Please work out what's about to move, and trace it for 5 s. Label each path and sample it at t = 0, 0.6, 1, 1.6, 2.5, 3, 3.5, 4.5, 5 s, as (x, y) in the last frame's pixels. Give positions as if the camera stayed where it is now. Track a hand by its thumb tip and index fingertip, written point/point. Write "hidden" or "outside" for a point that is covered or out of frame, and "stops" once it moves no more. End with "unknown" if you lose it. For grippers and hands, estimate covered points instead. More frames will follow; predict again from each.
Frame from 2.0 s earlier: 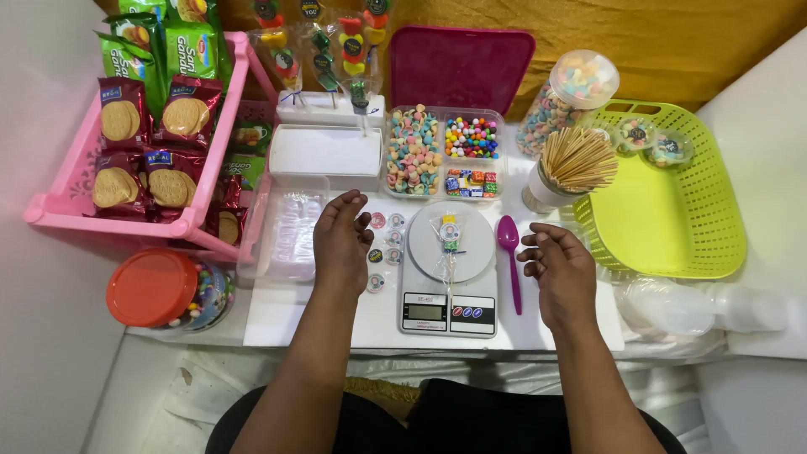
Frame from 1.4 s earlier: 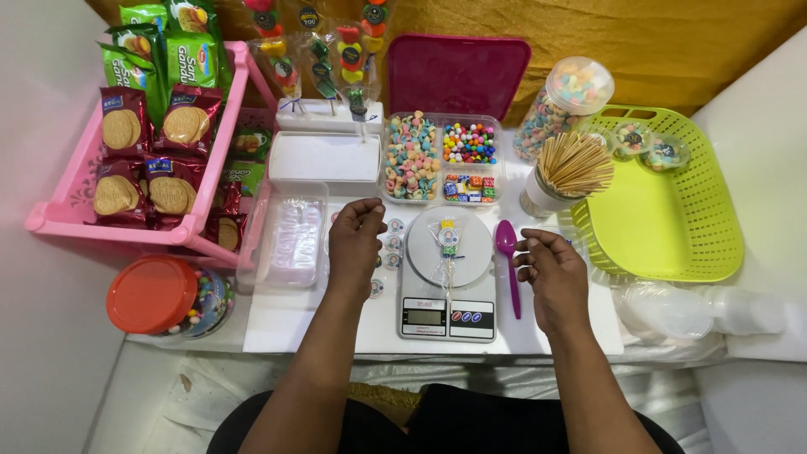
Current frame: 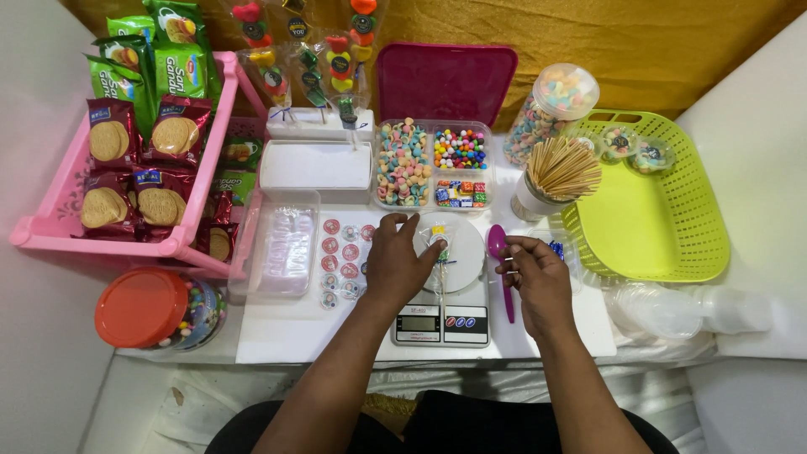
wrapped candy skewer with yellow top: (440, 253) (443, 263) (442, 263) (446, 255) (475, 280) (468, 271) (406, 213) (303, 105) (306, 110)
left hand: (439, 243)/(413, 220) (415, 239)/(419, 228) (417, 240)/(424, 230) (425, 227)/(434, 219) (473, 279)/(469, 258) (471, 278)/(459, 253) (411, 217)/(403, 204) (323, 121)/(302, 96) (315, 133)/(311, 123)
right hand: (514, 249)/(507, 239) (467, 288)/(466, 277) (454, 303)/(464, 288) (457, 300)/(452, 292) (473, 261)/(475, 260) (473, 264)/(470, 258) (488, 261)/(482, 246) stops

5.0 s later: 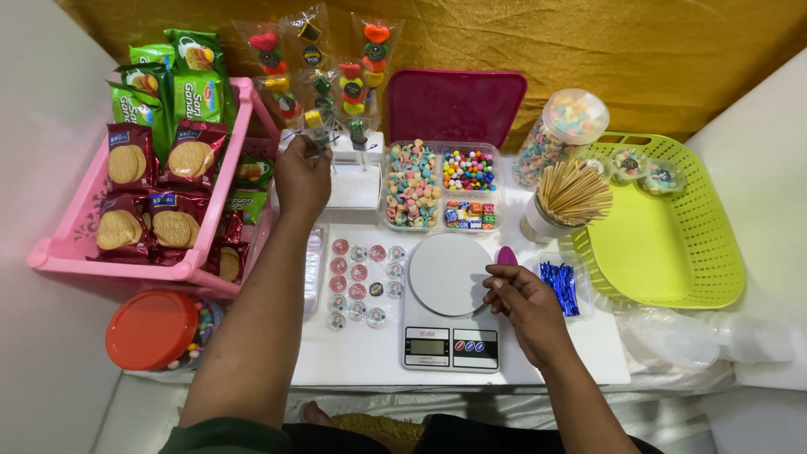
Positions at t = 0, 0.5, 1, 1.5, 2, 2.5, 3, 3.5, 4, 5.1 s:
left hand: (326, 155)/(322, 144) (322, 154)/(321, 147) (325, 155)/(325, 150) (323, 156)/(328, 150) (324, 162)/(329, 155) (326, 165)/(320, 151) (331, 192)/(317, 171) (383, 252)/(382, 259) (397, 259)/(393, 256) (408, 264)/(404, 259)
right hand: (496, 284)/(488, 268) (496, 283)/(488, 268) (494, 284)/(486, 268) (494, 284)/(486, 269) (493, 282)/(486, 268) (493, 284)/(484, 268) (493, 283)/(486, 268) (501, 285)/(494, 270) (538, 268)/(534, 255) (619, 211)/(618, 211)

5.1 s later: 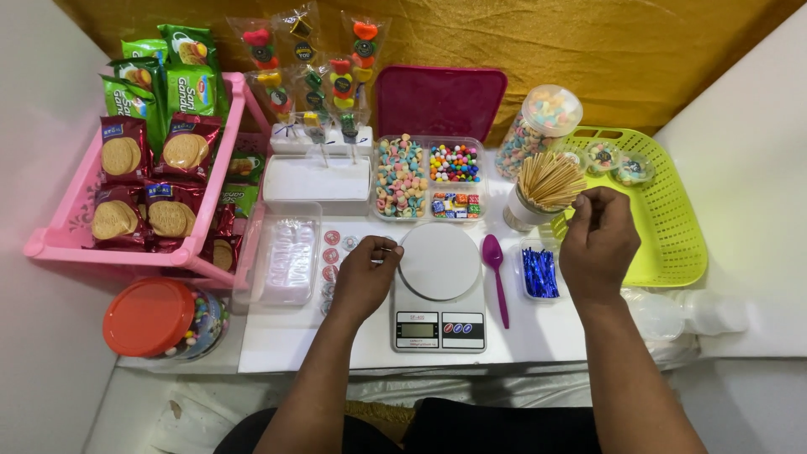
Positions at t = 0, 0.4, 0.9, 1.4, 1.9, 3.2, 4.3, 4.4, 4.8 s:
wooden skewer: (575, 199) (527, 254) (445, 273) (483, 264) (490, 266) (458, 274) (463, 284) stops
blue wrapped candy cube: hidden hidden hidden hidden hidden (436, 236) (453, 244) (454, 246) (466, 253)
left hand: (397, 251)/(393, 248) (417, 247)/(419, 238) (413, 248)/(411, 235) (436, 206)/(444, 196) (432, 199)/(439, 204) (435, 233)/(432, 227) (449, 243)/(447, 239) (452, 243)/(448, 241) (466, 253)/(460, 248)
right hand: (590, 197)/(590, 197) (531, 258)/(536, 256) (468, 295)/(468, 289) (488, 288)/(483, 279) (493, 283)/(490, 273) (469, 308)/(465, 299) (468, 303)/(463, 292) (467, 303)/(464, 292) (468, 287)/(465, 278)

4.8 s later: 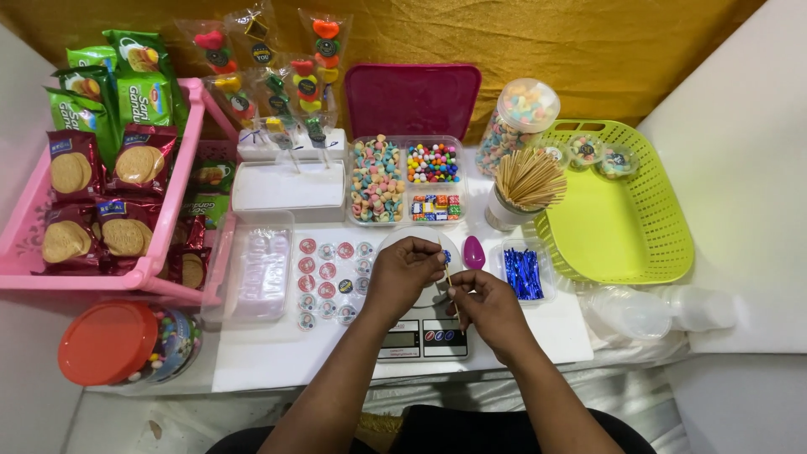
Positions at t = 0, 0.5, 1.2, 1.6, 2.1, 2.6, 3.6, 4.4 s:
wooden skewer: (449, 282) (451, 282) (455, 294) (461, 306) stops
blue wrapped candy cube: (446, 256) (451, 262) (454, 269) (458, 274) stops
left hand: (446, 256)/(440, 251) (449, 263)/(445, 258) (451, 270)/(448, 264) (451, 274)/(452, 269) (439, 216)/(449, 212) (439, 205)/(440, 208) (413, 257)/(417, 244) (414, 247)/(405, 239)

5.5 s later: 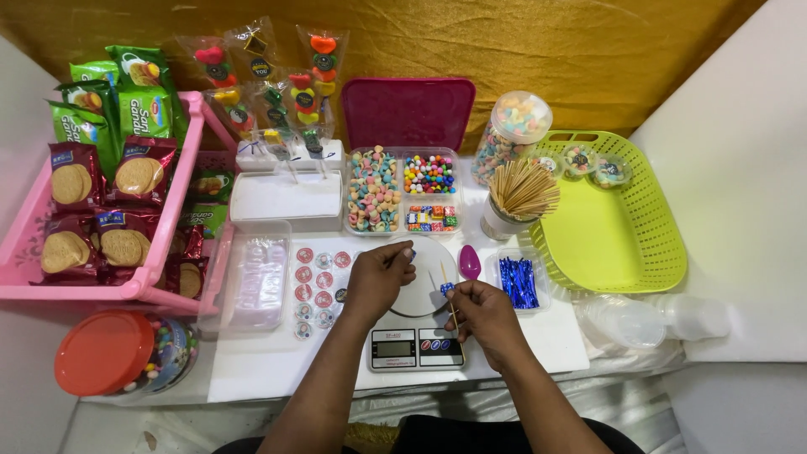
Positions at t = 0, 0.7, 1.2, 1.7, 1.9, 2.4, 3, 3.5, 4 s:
blue wrapped candy cube: (411, 255) (429, 263) (441, 274) (442, 276) (443, 278) (446, 281) stops
left hand: (407, 254)/(409, 247) (430, 261)/(424, 259) (443, 274)/(433, 270) (440, 275)/(437, 270) (443, 278)/(440, 272) (444, 280)/(444, 276) (440, 248)/(438, 243) (440, 211)/(447, 211) (443, 210)/(448, 212)

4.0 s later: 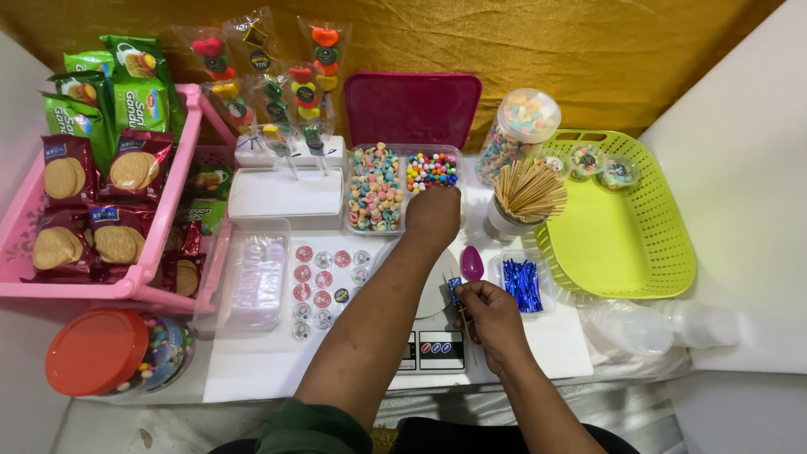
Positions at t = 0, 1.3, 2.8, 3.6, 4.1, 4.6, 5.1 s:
wooden skewer: (464, 320) (453, 331) (444, 335) (443, 328) (442, 333) (437, 318) (437, 320)
blue wrapped candy cube: (456, 298) (446, 311) (433, 314) (437, 308) (435, 306) (431, 299) (431, 300)
blue wrapped candy cube: (454, 285) (442, 298) (429, 301) (434, 295) (432, 293) stops
red wrapped candy cube: hidden (410, 272) (425, 281) (430, 281) (428, 278) (421, 273) (422, 273)
left hand: (446, 210)/(451, 212) (411, 271)/(410, 264) (428, 278)/(422, 272) (437, 289)/(425, 278) (434, 285)/(424, 273) (426, 281)/(417, 269) (425, 280)/(418, 269)
right hand: (457, 291)/(455, 295) (444, 301)/(447, 308) (435, 309)/(432, 313) (439, 303)/(433, 306) (437, 317)/(437, 293) (434, 321)/(441, 299) (433, 320)/(439, 305)

